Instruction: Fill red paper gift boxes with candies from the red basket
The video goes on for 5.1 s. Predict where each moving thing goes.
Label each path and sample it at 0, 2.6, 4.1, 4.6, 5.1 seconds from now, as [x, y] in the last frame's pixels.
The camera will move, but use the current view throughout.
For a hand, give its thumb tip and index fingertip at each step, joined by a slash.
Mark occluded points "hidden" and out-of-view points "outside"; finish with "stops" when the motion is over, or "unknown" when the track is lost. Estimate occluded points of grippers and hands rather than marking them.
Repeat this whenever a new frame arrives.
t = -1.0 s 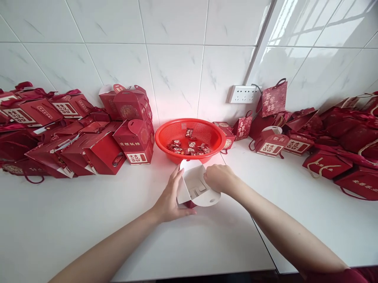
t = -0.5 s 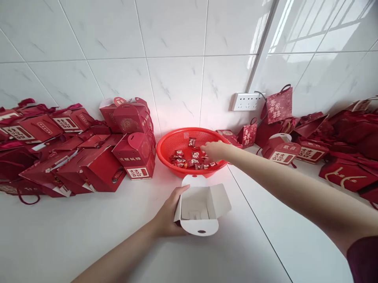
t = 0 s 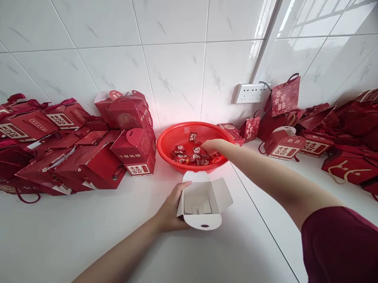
red paper gift box with gold emblem: [200, 202] [207, 213] [205, 213] [208, 215] [207, 211]
handful of red wrapped candies: hidden [206, 187] [200, 207] [204, 212] hidden
left hand: [197, 228]/[191, 183] [204, 237]/[198, 191] [203, 228]/[191, 193] [206, 232]/[200, 196] [202, 229]/[197, 192]
right hand: [204, 155]/[204, 153] [213, 194]/[208, 193] [217, 187]/[210, 189] [220, 204]/[214, 213] unknown

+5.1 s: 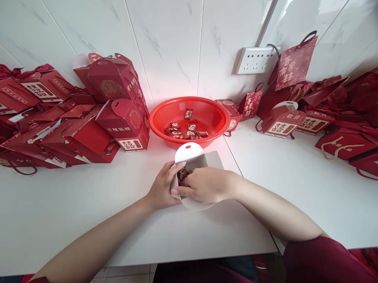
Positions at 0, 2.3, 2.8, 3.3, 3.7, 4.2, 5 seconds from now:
small red wrapped candy: hidden hidden hidden hidden hidden [175, 131] [199, 188]

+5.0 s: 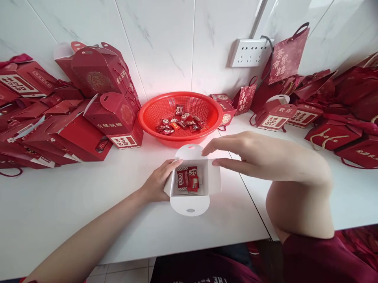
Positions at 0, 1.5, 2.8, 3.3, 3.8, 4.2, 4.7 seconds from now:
red paper gift box with gold emblem: [191, 180] [194, 174] [190, 170] [185, 172] [182, 186] [163, 173] [75, 84]
left hand: [182, 197]/[180, 161] [187, 196]/[190, 180] [177, 183]/[183, 174] [179, 187]/[180, 159] [172, 196]/[181, 162] [163, 178]/[150, 148] [108, 99]/[39, 79]
right hand: [214, 164]/[203, 163] [207, 179]/[201, 168] [201, 172]/[194, 166] [201, 177]/[191, 165] [196, 190]/[188, 174] [203, 172]/[197, 152] [199, 178]/[196, 183]

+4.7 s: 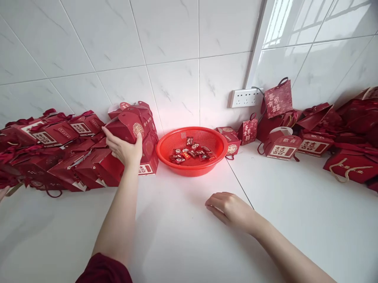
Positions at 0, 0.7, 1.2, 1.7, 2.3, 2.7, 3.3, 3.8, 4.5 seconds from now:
red paper gift box with gold emblem: [125, 130] [133, 131] stops
red gift box with cord handles: [231, 143] [231, 143] [231, 143] [231, 143] [233, 140] [247, 132] [197, 217] [187, 234] [192, 202]
left hand: [141, 137]/[106, 128] [148, 141]/[113, 138] [169, 167]/[156, 153] [202, 206]/[209, 190] [202, 203]/[208, 188] [202, 204]/[208, 189] [179, 172]/[179, 176] [191, 218]/[192, 214] [175, 225]/[175, 213]
right hand: [211, 206]/[208, 211] [209, 212]/[209, 218] [210, 211]/[209, 216] [241, 143]/[239, 144] [234, 137]/[237, 137] [249, 127]/[250, 127] [216, 192]/[210, 199] [207, 219]/[203, 225] [208, 208]/[209, 212]

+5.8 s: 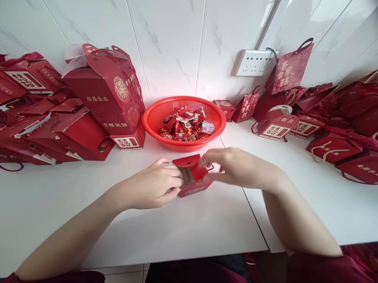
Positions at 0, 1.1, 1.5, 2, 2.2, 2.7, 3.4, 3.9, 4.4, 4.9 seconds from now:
red gift box with cord handles: [192, 176] [190, 177] [191, 181] [191, 185] [192, 183] [195, 187] [192, 184] [193, 172] stops
left hand: [178, 188]/[172, 198] [192, 201]/[184, 179] [190, 204]/[200, 157] [188, 212]/[196, 154] [189, 211]/[196, 153] [200, 209]/[200, 159] [191, 201]/[191, 161] [191, 188]/[175, 147] [191, 191]/[177, 150] [190, 190]/[179, 151]
right hand: [208, 173]/[204, 173] [197, 181]/[193, 186] [194, 188]/[200, 190] [207, 168]/[214, 175] [201, 171]/[218, 178] [207, 173]/[213, 180] [212, 174]/[211, 181] [218, 169]/[213, 174] [208, 129]/[207, 125] [206, 124]/[205, 123]

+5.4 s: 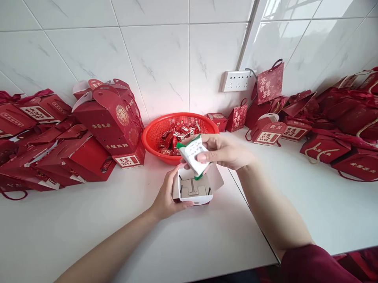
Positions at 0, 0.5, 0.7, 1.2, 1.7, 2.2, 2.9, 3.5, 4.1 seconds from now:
white and green snack packet: [194, 155] [193, 174] [195, 181] [196, 175] [209, 158] [214, 164] [212, 164] [198, 150] [201, 155]
left hand: [192, 204]/[179, 166] [193, 204]/[180, 166] [192, 204]/[179, 166] [176, 200]/[172, 169] [199, 154]/[194, 156] [207, 169]/[195, 175] [204, 170]/[198, 174] [196, 151]/[201, 152] [198, 157]/[202, 159]
right hand: [196, 162]/[181, 151] [200, 179]/[188, 176] [200, 186]/[194, 181] [203, 179]/[192, 170] [207, 164]/[209, 160] [204, 151]/[215, 157] [200, 153]/[219, 160] [201, 157]/[212, 163] [200, 173]/[212, 175]

